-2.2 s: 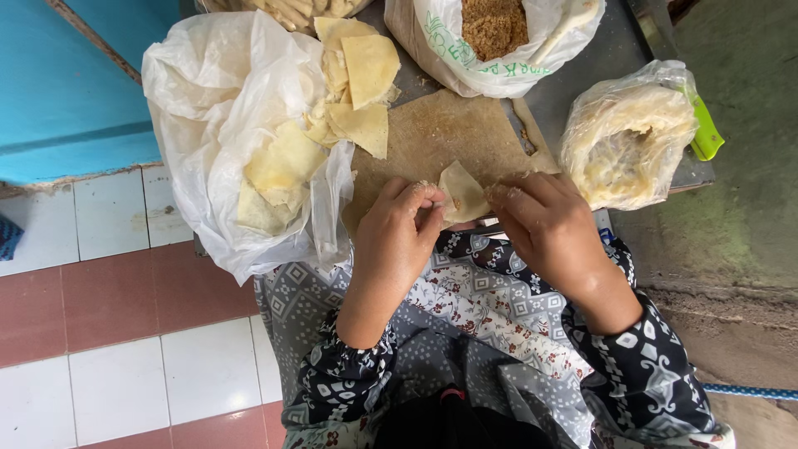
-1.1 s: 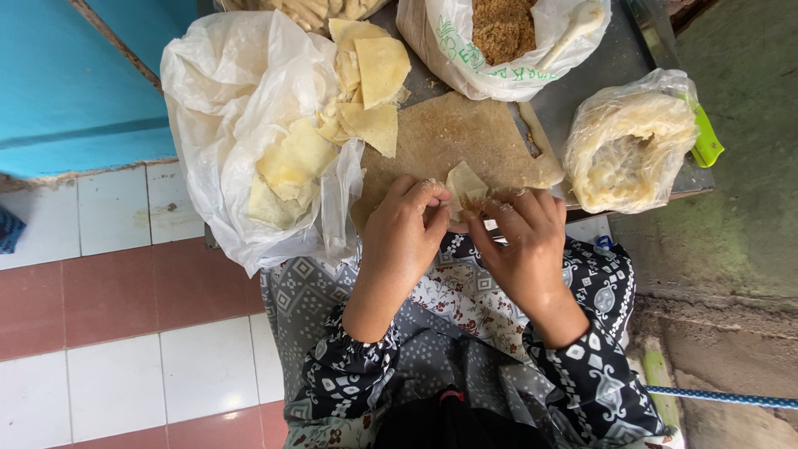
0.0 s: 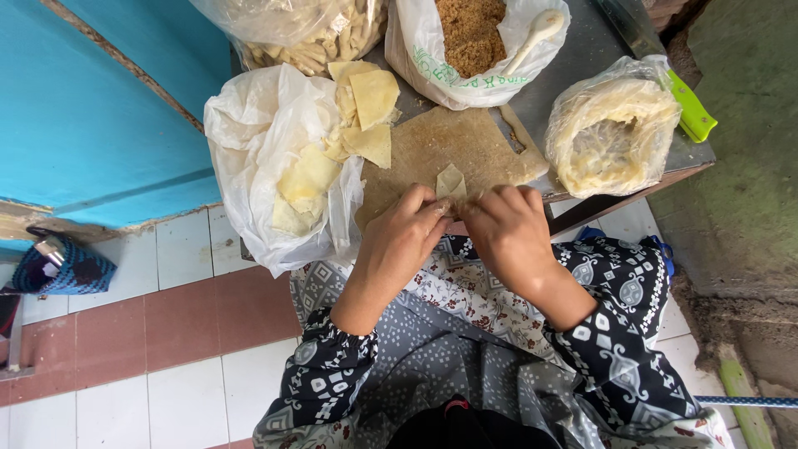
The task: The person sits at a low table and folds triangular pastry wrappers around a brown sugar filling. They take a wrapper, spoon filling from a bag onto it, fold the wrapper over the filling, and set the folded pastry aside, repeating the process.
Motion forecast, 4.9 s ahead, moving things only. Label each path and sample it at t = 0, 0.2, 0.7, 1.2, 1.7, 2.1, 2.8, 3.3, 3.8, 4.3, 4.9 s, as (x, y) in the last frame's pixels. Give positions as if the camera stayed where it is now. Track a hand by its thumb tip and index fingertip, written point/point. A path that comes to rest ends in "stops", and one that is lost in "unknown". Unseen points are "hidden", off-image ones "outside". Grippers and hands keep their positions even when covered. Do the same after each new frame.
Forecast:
pale yellow pastry wrapper: (450, 188) (456, 188) (467, 189) (462, 187) (464, 187) (465, 185) (462, 185) (461, 189) (463, 186) (452, 179) (383, 127)
left hand: (448, 218)/(449, 204) (452, 214)/(451, 202) (459, 194)/(452, 188) (453, 199)/(445, 194) (454, 193)/(442, 186) (447, 215)/(460, 184) (449, 217)/(458, 192) (452, 220)/(448, 192) (461, 209)/(447, 167) (381, 198)/(351, 141) (251, 152)/(211, 121)
right hand: (469, 226)/(461, 206) (472, 206)/(482, 200) (473, 203)/(480, 193) (470, 205)/(474, 195) (469, 208)/(469, 186) (474, 204)/(477, 185) (477, 203)/(481, 177) (475, 209)/(478, 167) (473, 209)/(478, 163) (471, 201)/(466, 150) (403, 128)/(376, 70)

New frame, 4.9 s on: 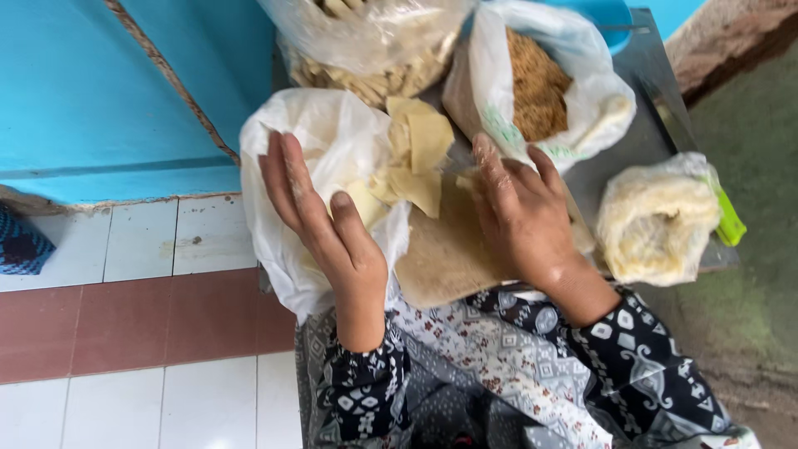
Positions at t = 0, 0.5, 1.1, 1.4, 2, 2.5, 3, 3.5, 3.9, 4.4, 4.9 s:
pale yellow pastry wrapper: hidden hidden (407, 147) (399, 154) (371, 180) (407, 209) (500, 292) (478, 270) (475, 271) (481, 273) (512, 268)
pale yellow pastry wrapper: hidden hidden hidden hidden hidden (401, 147) (395, 165) stops
left hand: (336, 192)/(292, 146) (297, 175)/(269, 140) (404, 185)/(392, 156) (405, 189)/(397, 166) (349, 182)/(354, 165) (390, 202)/(402, 185) (479, 293)/(472, 287) (466, 272)/(459, 265) (454, 273)/(447, 262) (458, 275)/(453, 269) (494, 264)/(488, 260)
right hand: (480, 184)/(484, 127) (438, 27)/(433, 10) (432, 145)/(449, 91) (414, 165)/(432, 104) (428, 141)/(426, 97) (433, 164)/(419, 141) (512, 269)/(514, 241) (663, 289)/(662, 272) (632, 301)/(637, 287) (625, 302)/(634, 301) (625, 322)/(635, 317)

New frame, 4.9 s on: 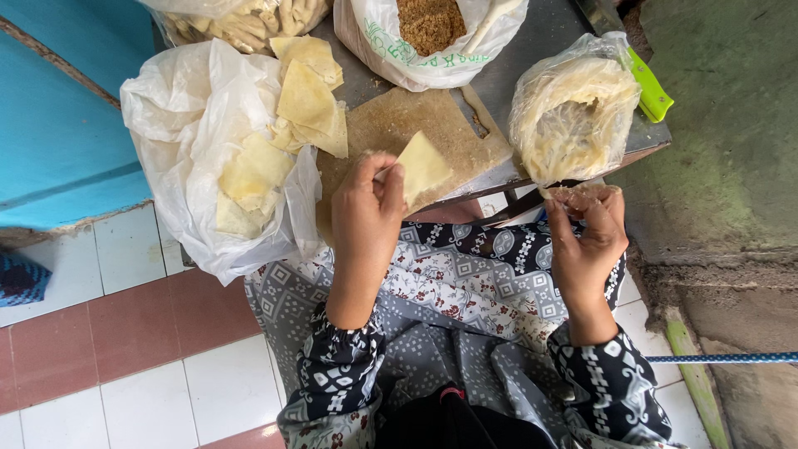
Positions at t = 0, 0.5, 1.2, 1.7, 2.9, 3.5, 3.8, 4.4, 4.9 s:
pale yellow pastry wrapper: (420, 168) (401, 177) (393, 180) (400, 175) (390, 168) (394, 176) (388, 176) (392, 167) (393, 165)
cream plastic spoon: (487, 24) (487, 24) (487, 24) (487, 24) (487, 24) (487, 24) (487, 24) (462, 11) outside
left hand: (400, 168)/(398, 167) (375, 177)/(372, 176) (371, 177)/(368, 175) (372, 180)/(369, 180) (362, 171)/(358, 167) (365, 177)/(361, 176) (361, 176)/(357, 175) (371, 173)/(362, 169) (367, 170)/(364, 167)
right hand: (550, 201)/(557, 193) (434, 158)/(408, 148) (422, 188)/(393, 136) (503, 187)/(476, 141) (508, 165)/(486, 133) (514, 208)/(501, 148) (508, 185)/(502, 170) outside outside

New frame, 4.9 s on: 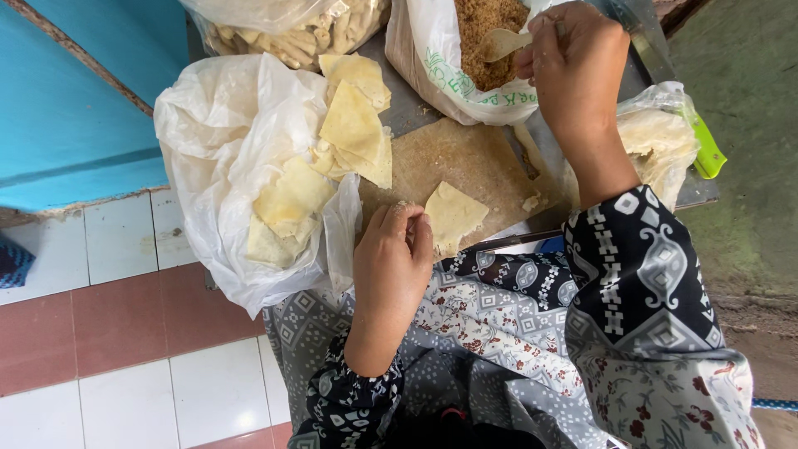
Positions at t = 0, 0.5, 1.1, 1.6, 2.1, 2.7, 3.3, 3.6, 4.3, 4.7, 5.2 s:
cream plastic spoon: (511, 44) (528, 33) (488, 215) (475, 231) (470, 65) stops
left hand: (424, 218)/(420, 214) (423, 217)/(419, 212) (426, 227)/(417, 204) (429, 227)/(421, 211) (440, 227)/(438, 212) (438, 229)/(436, 220) (437, 232)/(435, 222) (437, 231)/(436, 222) (450, 265)/(443, 235) (455, 256)/(448, 239) (446, 222)/(443, 216)
right hand: (548, 20)/(535, 30) (576, 9)/(559, 25) (543, 213)/(532, 210) (504, 268)/(508, 263) (496, 79)/(487, 50) (477, 212)/(488, 207) (474, 208)/(486, 197) (477, 207)/(481, 185) (472, 260)/(476, 242) (469, 246)/(469, 233) (473, 233)/(464, 222)

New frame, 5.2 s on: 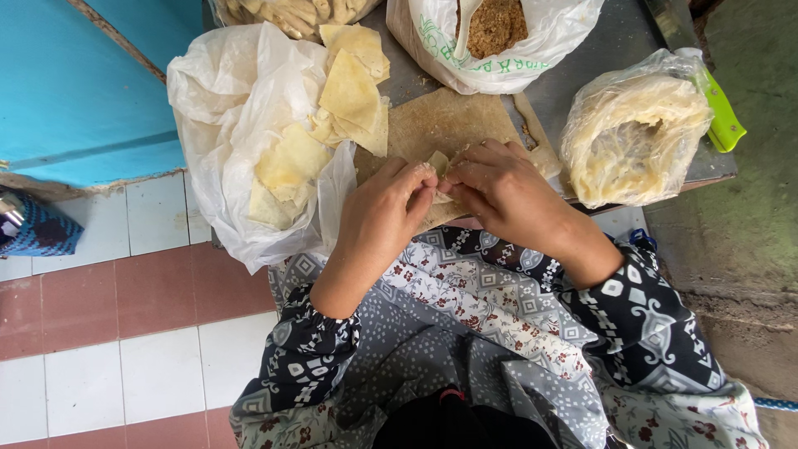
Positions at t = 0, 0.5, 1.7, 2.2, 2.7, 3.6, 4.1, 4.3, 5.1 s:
left hand: (431, 187)/(427, 180) (436, 202)/(434, 188) (431, 184)/(425, 179) (428, 196)/(423, 184) (427, 180)/(420, 172) (432, 193)/(430, 174) (433, 183)/(426, 173) (429, 183)/(421, 162) (439, 208)/(420, 174)
right hand: (459, 199)/(450, 188) (456, 189)/(462, 177) (453, 186)/(458, 178) (450, 189)/(447, 181) (449, 198)/(446, 180) (449, 192)/(448, 173) (448, 186)/(448, 155) (448, 186)/(449, 158) (451, 208)/(448, 174)

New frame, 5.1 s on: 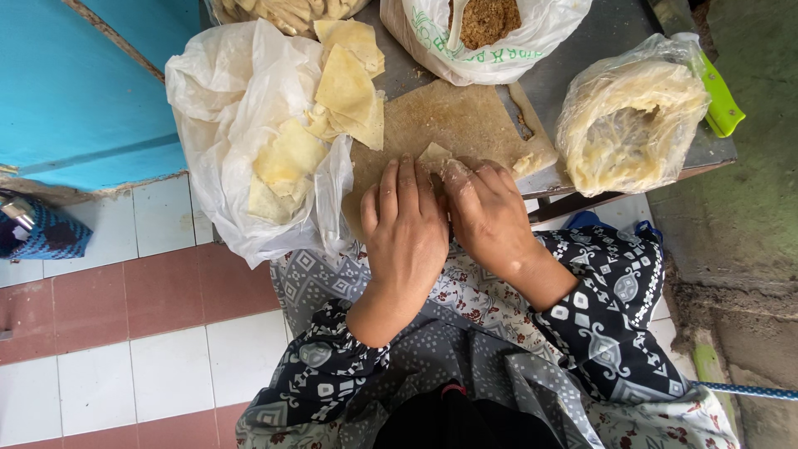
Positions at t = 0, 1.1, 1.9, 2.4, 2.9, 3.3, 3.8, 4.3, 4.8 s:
pale yellow pastry wrapper: (434, 161) (428, 150) (421, 135) (377, 77) hidden hidden hidden hidden hidden
pale yellow pastry wrapper: (345, 87) (345, 87) (345, 87) (345, 87) (345, 87) (352, 66) (365, 109) (369, 122) (383, 133)
left hand: (436, 196)/(417, 163) (425, 180)/(411, 124) (234, 113)/(174, 58) (171, 111)/(126, 71) (151, 108)/(119, 70) (289, 116)/(273, 86) (354, 124)/(347, 104) (356, 129)/(357, 113) (367, 138)/(356, 106)
right hand: (449, 196)/(444, 161) (452, 199)/(438, 110) (440, 146)/(431, 114) (377, 79)/(373, 68) unknown

